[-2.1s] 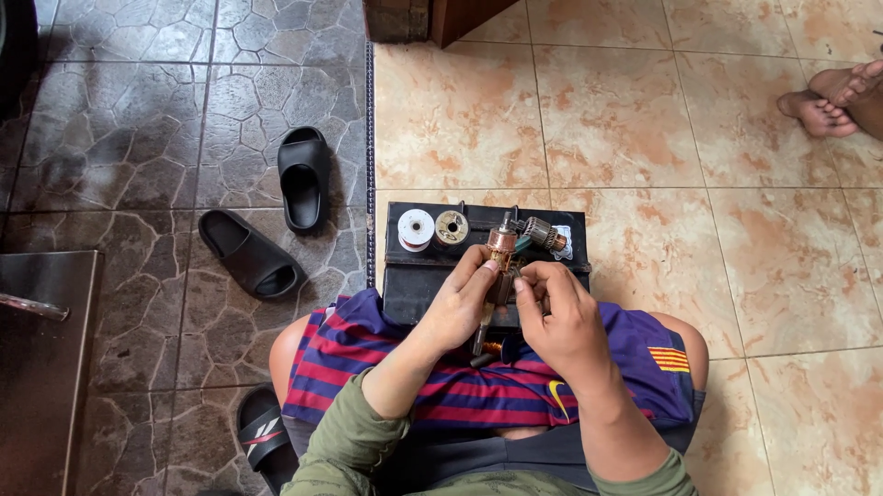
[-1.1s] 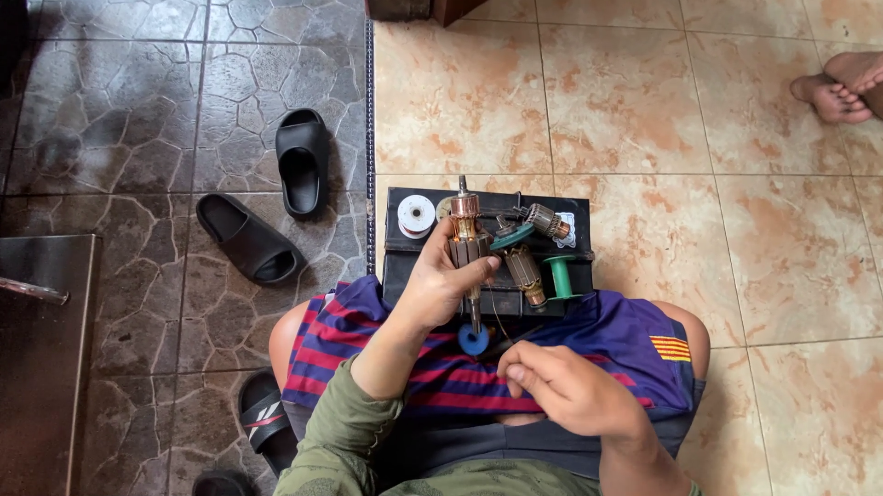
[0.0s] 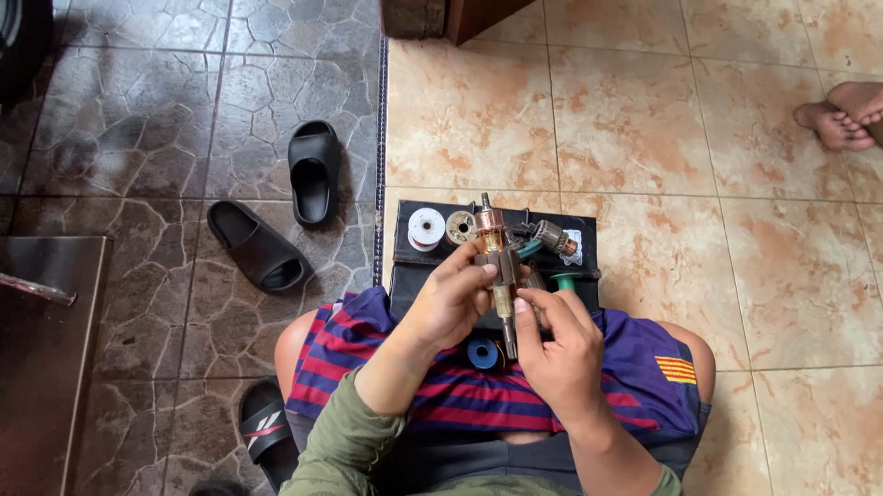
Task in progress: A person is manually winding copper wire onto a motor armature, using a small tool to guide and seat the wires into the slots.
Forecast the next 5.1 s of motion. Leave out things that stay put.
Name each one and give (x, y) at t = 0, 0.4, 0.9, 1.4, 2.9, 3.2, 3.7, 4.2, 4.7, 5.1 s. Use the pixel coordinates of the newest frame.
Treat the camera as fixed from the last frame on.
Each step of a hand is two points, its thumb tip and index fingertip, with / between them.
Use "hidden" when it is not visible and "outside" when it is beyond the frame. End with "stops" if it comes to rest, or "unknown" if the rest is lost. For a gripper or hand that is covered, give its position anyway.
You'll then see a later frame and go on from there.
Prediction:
motor armature with copper commutator and long shaft: (498, 267) (509, 266) (511, 284) (519, 295) (506, 285) (507, 285) (503, 288) (503, 292) (502, 293) (501, 286)
left hand: (486, 272)/(503, 245) (496, 278)/(512, 245) (509, 295)/(520, 267) (523, 316)/(529, 280) (499, 297)/(516, 262) (500, 299)/(514, 261) (505, 304)/(514, 272) (498, 308)/(513, 274) (498, 307)/(512, 275) (501, 297)/(514, 268)
right hand: (520, 306)/(520, 294) (530, 310)/(532, 299) (527, 311)/(527, 305) (539, 289)/(534, 290) (530, 304)/(526, 288) (527, 308)/(526, 294) (536, 291)/(532, 287) (532, 286)/(531, 286) stops

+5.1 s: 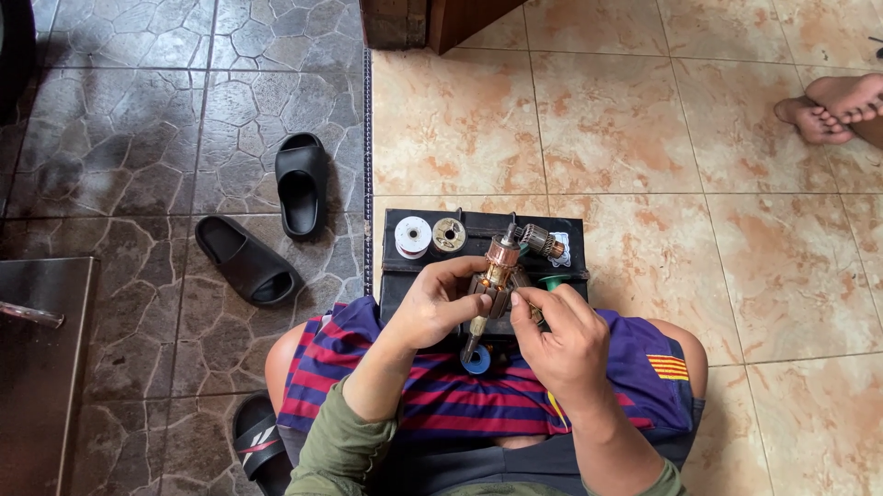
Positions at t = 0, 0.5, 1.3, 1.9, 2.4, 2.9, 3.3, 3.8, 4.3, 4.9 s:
thin copper wire strand: (513, 293) (507, 297) (494, 315) (513, 297) (516, 286) (511, 287) (505, 300) (501, 332) (497, 323) (507, 316)
left hand: (492, 302)/(503, 272) (491, 299)/(502, 273) (485, 280)/(492, 256) (508, 296)/(512, 275) (505, 306)/(512, 277) (497, 296)/(507, 271) (480, 283)/(492, 255) (476, 284)/(491, 259) (487, 283)/(494, 261) (491, 280)/(500, 263)
right hand: (516, 293)/(515, 298) (512, 295)/(509, 300) (498, 317)/(496, 311) (519, 295)/(513, 292) (520, 283)/(518, 283) (514, 289)/(511, 288) (508, 310)/(509, 298) (501, 345)/(499, 324) (503, 329)/(500, 321) (513, 321)/(509, 315)

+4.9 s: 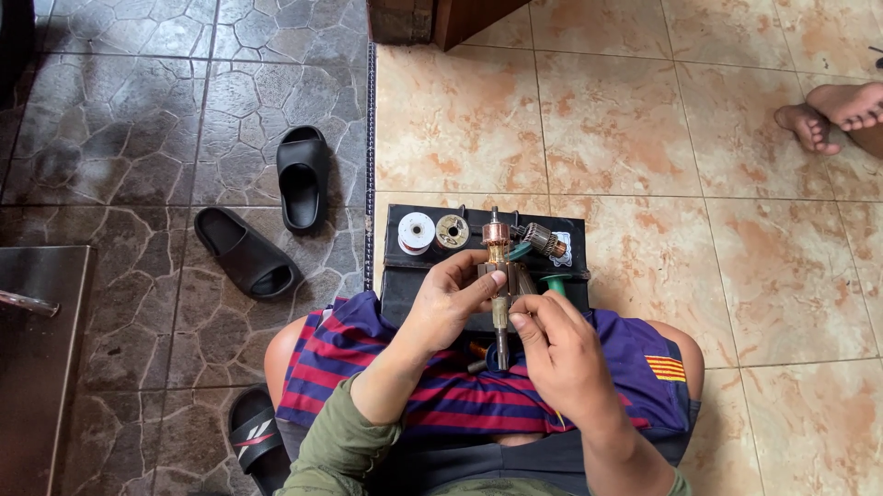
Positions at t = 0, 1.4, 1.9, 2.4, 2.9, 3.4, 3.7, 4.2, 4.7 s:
motor armature with copper commutator and long shaft: (497, 278) (507, 295) (501, 282) (497, 276) (492, 274) (507, 290) (502, 296) (503, 296) (498, 288)
thin copper wire strand: (512, 314) (522, 291) (511, 314) (523, 317) (505, 316) (515, 297) (518, 292) (518, 287) (508, 297)
left hand: (496, 279)/(505, 262) (516, 299)/(520, 281) (502, 283)/(510, 270) (490, 274)/(497, 259) (493, 278)/(499, 258) (513, 294)/(520, 274) (517, 303)/(523, 278) (504, 311)/(522, 289) (496, 290)/(513, 267)
right hand: (517, 319)/(514, 313) (527, 287)/(524, 286) (515, 319)/(516, 313) (526, 327)/(526, 313) (504, 325)/(502, 310) (520, 294)/(516, 293) (522, 287)/(518, 286) (520, 284)/(521, 286) (512, 307)/(513, 294)

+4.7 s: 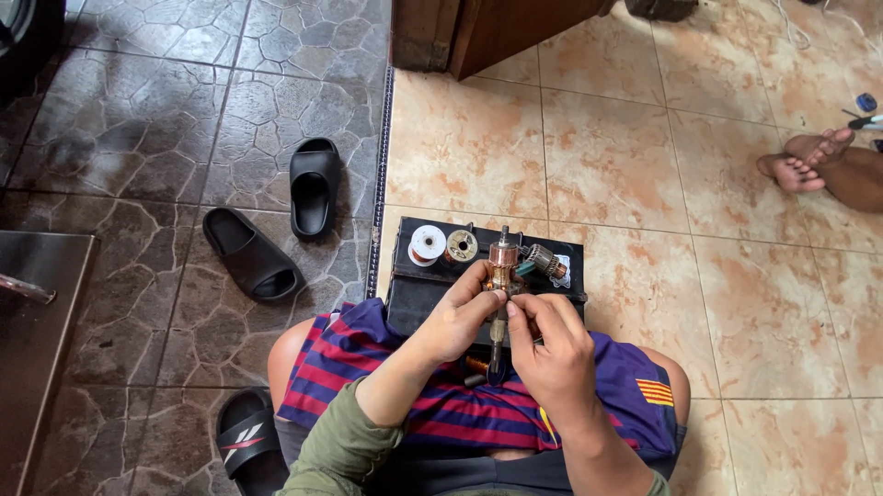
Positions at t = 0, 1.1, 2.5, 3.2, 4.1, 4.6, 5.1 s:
motor armature with copper commutator and long shaft: (499, 293) (504, 286) (498, 292) (485, 279) (504, 286) (507, 298) (501, 295)
thin copper wire strand: (510, 302) (508, 331) (513, 301) (512, 339) (492, 324) (511, 290) (516, 286)
left hand: (498, 296)/(514, 274) (503, 295)/(512, 260) (500, 290)/(512, 280) (478, 265)/(494, 260) (500, 287)/(511, 261) (511, 312)/(534, 275) (509, 298)/(519, 285)
right hand: (514, 311)/(516, 299) (510, 341)/(511, 328) (517, 310)/(519, 301) (517, 347)/(507, 334) (497, 330)/(493, 319) (514, 288)/(505, 292) (516, 283)/(522, 286)

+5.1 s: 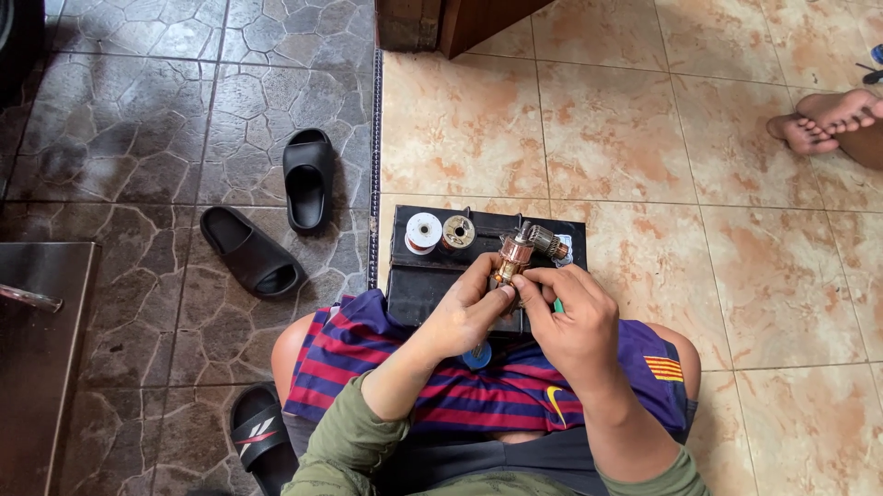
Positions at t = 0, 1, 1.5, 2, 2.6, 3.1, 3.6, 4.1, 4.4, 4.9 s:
motor armature with copper commutator and long shaft: (502, 285) (487, 270) (494, 276) (526, 320) (578, 370) (566, 382) (540, 364) (536, 354) (528, 342) (527, 346)
thin copper wire strand: (516, 277) (497, 318) (504, 326) (554, 371) (609, 391) (610, 400) (589, 380) (567, 385) hidden hidden
left hand: (510, 288)/(520, 275) (478, 253)/(492, 247) (483, 276)/(501, 253) (515, 317)/(529, 293) (578, 380)/(583, 336) (575, 391)/(580, 348) (550, 369)/(560, 352) (570, 363)/(557, 322) (561, 347)/(546, 310) (565, 350)/(548, 307)
right hand: (516, 273)/(522, 276) (501, 323)/(500, 319) (507, 332)/(505, 328) (558, 377)/(553, 372) (613, 397)/(614, 389) (615, 392)/(611, 393) (585, 379)/(588, 375) (561, 385)/(576, 369) (514, 356)/(503, 344) (491, 330)/(491, 315)

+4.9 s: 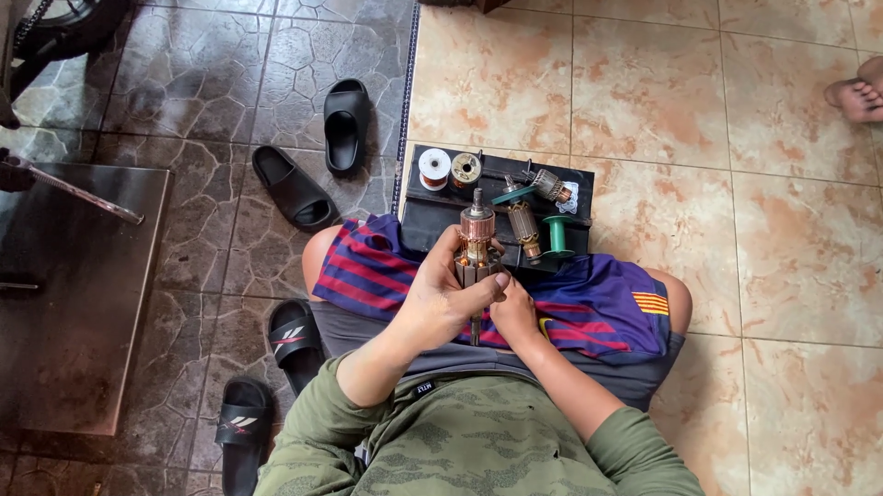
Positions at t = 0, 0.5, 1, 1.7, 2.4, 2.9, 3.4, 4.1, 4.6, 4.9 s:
motor armature with copper commutator and long shaft: (476, 271) (470, 268) (493, 277) (508, 290) (501, 283) (519, 301) (516, 299) (505, 291) (501, 276) (497, 269)
thin copper wire strand: hidden hidden hidden (520, 356) (512, 342) (533, 314) (535, 299) (528, 296) (521, 313) (517, 324)
left hand: (506, 276)/(497, 241) (498, 279)/(492, 242) (521, 289)/(515, 249) (527, 304)/(532, 267) (496, 286)/(508, 255) (517, 309)/(531, 278) (518, 313)/(532, 275) (500, 301)/(513, 262) (493, 277)/(505, 247) (487, 271)/(502, 239)
right hand: (494, 293)/(496, 281) (499, 309)/(518, 294) (489, 331)/(498, 308) (522, 361)/(526, 351) (517, 347)/(509, 339) (539, 317)/(538, 310) (543, 295)/(539, 291) (534, 303)/(535, 294) (522, 323)/(524, 308) (520, 337)/(517, 324)

